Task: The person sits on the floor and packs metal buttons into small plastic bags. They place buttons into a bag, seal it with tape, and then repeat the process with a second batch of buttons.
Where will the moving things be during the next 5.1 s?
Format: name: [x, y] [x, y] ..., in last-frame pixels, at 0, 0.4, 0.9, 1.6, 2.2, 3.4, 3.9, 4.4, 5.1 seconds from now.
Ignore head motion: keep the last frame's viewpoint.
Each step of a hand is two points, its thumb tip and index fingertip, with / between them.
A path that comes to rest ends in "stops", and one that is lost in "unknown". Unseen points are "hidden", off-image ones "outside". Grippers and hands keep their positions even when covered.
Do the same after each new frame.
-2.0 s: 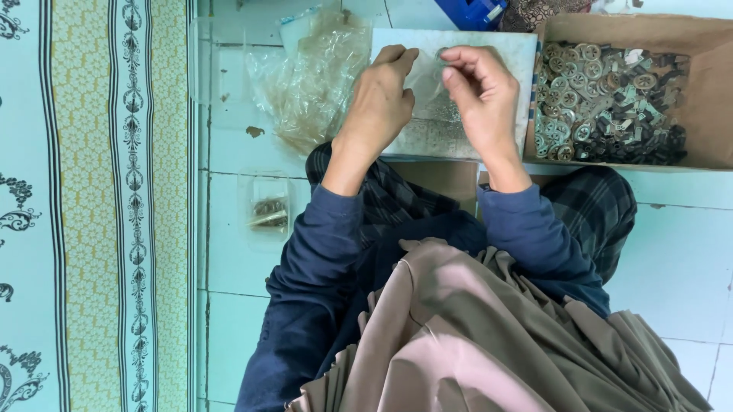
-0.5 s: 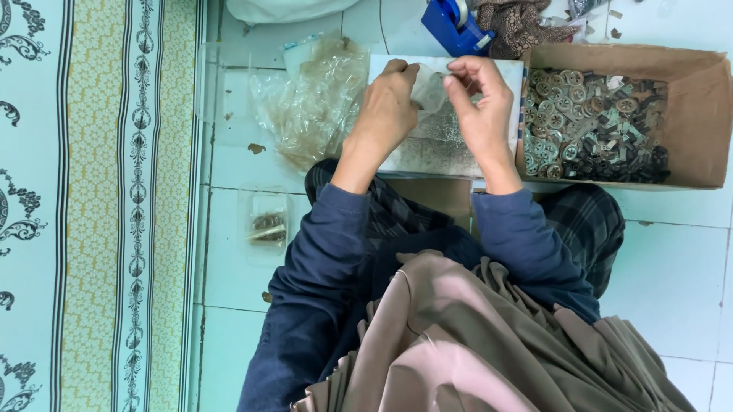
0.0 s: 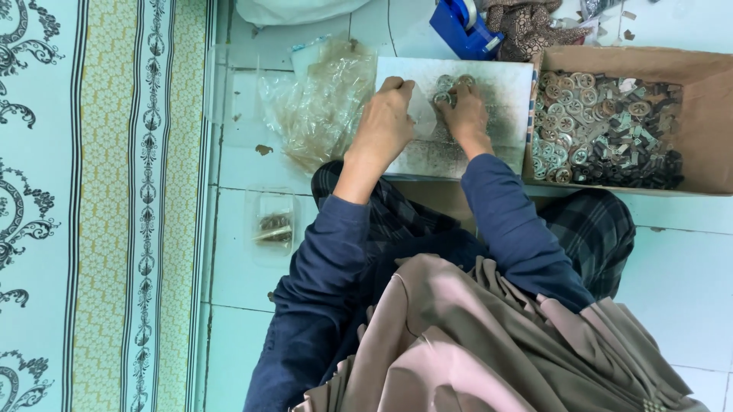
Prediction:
small clear plastic bag: [420, 112] [430, 97] [428, 99] [417, 116] [434, 117] [424, 124] [429, 110] [437, 118] [434, 106]
round metal button: [442, 101] [461, 99] [423, 109] hidden hidden hidden hidden hidden hidden
round metal button: [446, 84] [446, 84] [445, 85] [445, 87] [467, 99] hidden hidden hidden hidden
round metal button: [466, 82] [466, 82] [466, 82] [466, 82] [466, 82] [468, 92] [423, 113] hidden hidden
left hand: [393, 115]/[411, 86] [396, 111]/[414, 71] [400, 109]/[414, 73] [388, 121]/[405, 84] [403, 117]/[422, 85] [400, 127]/[414, 94] [399, 116]/[419, 79] [407, 114]/[442, 85] [418, 144]/[416, 126]
right hand: [442, 100]/[452, 93] [457, 102]/[456, 98] [444, 87]/[446, 77] [443, 93]/[452, 80] [470, 102]/[478, 101] [473, 93]/[475, 87] [449, 97]/[448, 89] [421, 141]/[423, 121] [442, 117]/[437, 124]

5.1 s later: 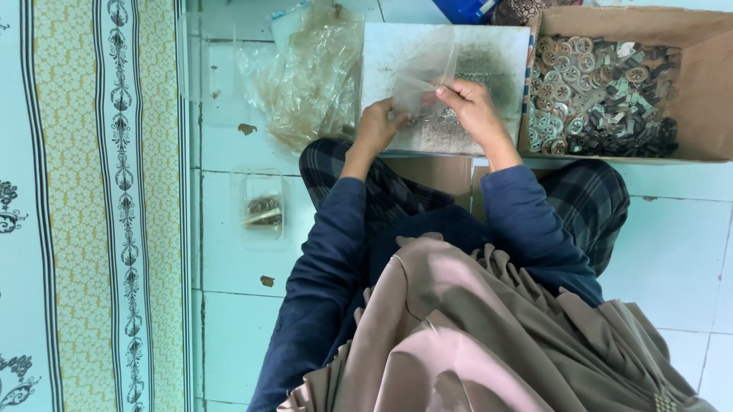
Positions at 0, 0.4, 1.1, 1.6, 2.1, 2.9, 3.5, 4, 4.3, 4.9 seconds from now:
small clear plastic bag: [424, 76] [444, 90] [427, 126] [424, 123] [424, 114] [424, 106] [420, 116] stops
left hand: [408, 118]/[405, 98] [406, 77]/[431, 67] [411, 132]/[427, 114] [416, 133]/[423, 112] [411, 135]/[419, 114] [409, 132]/[416, 115] [399, 131]/[410, 122] [416, 128]/[417, 98] [403, 146]/[414, 121] [397, 156]/[413, 140]
right hand: [433, 86]/[426, 94] [462, 75]/[448, 72] [449, 104]/[454, 94] [437, 98]/[442, 80] [431, 86]/[452, 63] [441, 84]/[442, 49] [453, 113]/[436, 102] [456, 108]/[436, 81] [450, 134]/[421, 114] [442, 149]/[434, 140]

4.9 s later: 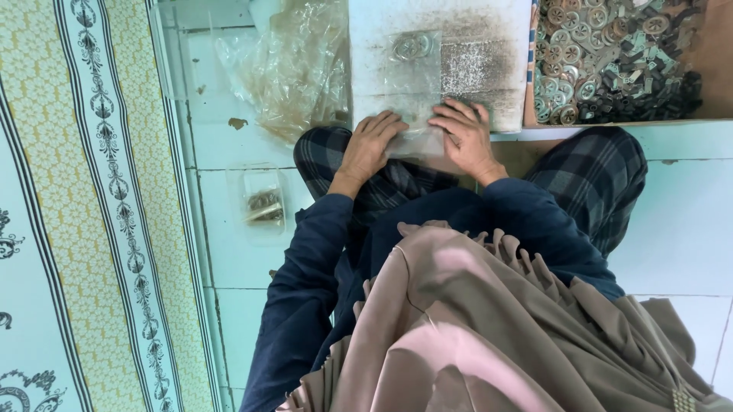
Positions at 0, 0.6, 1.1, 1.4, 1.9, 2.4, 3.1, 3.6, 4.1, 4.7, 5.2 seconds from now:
small clear plastic bag: [413, 89] [418, 78] [417, 75] [418, 71] [417, 69] [418, 72] [416, 66] stops
left hand: [391, 139]/[407, 121] [402, 97]/[397, 104] [403, 95]/[394, 78] [432, 126]/[423, 90] [426, 123]/[422, 92] [406, 116]/[410, 105] [392, 84]/[390, 85] [389, 91]/[393, 69] [392, 94]/[411, 73] [405, 104]/[407, 79] [405, 102]/[408, 79]
right hand: [438, 128]/[429, 119] [447, 102]/[450, 92] [448, 101]/[434, 82] [446, 100]/[432, 81] [435, 106]/[430, 96] [436, 114]/[436, 101] [436, 65]/[441, 70] [432, 65]/[440, 69] [432, 65]/[444, 65] [431, 69]/[442, 68] [437, 86]/[426, 79]

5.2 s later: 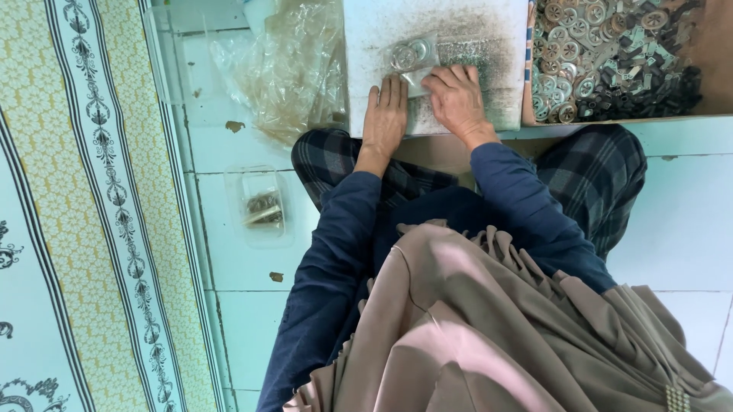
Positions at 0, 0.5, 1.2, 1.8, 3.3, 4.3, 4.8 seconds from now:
left hand: [403, 103]/[405, 80] [402, 96]/[400, 94] [396, 90]/[391, 89] [394, 86]/[382, 92] [393, 81]/[384, 83] [423, 99]/[426, 71] [417, 101]/[428, 68]
right hand: [435, 87]/[424, 81] [426, 98]/[428, 84] [433, 83]/[434, 77] [433, 80]/[445, 79] [437, 66]/[443, 67] [434, 64]/[445, 64] [463, 8]/[464, 9]

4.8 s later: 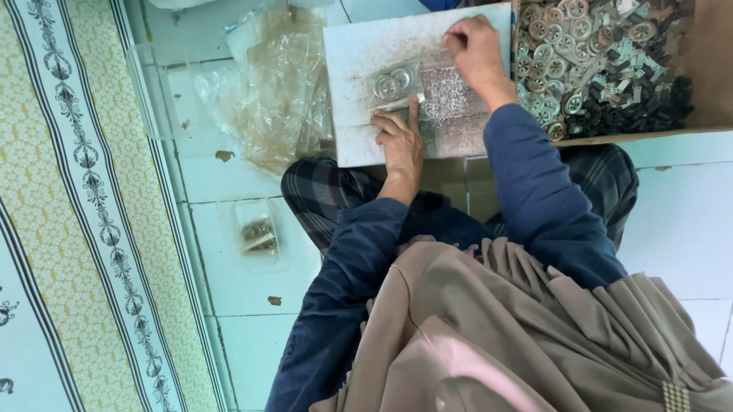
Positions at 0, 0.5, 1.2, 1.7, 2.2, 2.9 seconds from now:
piece of clear tape: hidden hidden hidden hidden outside [411, 82]
right hand: [446, 39]/[446, 40] outside outside outside outside [415, 86]/[415, 80]

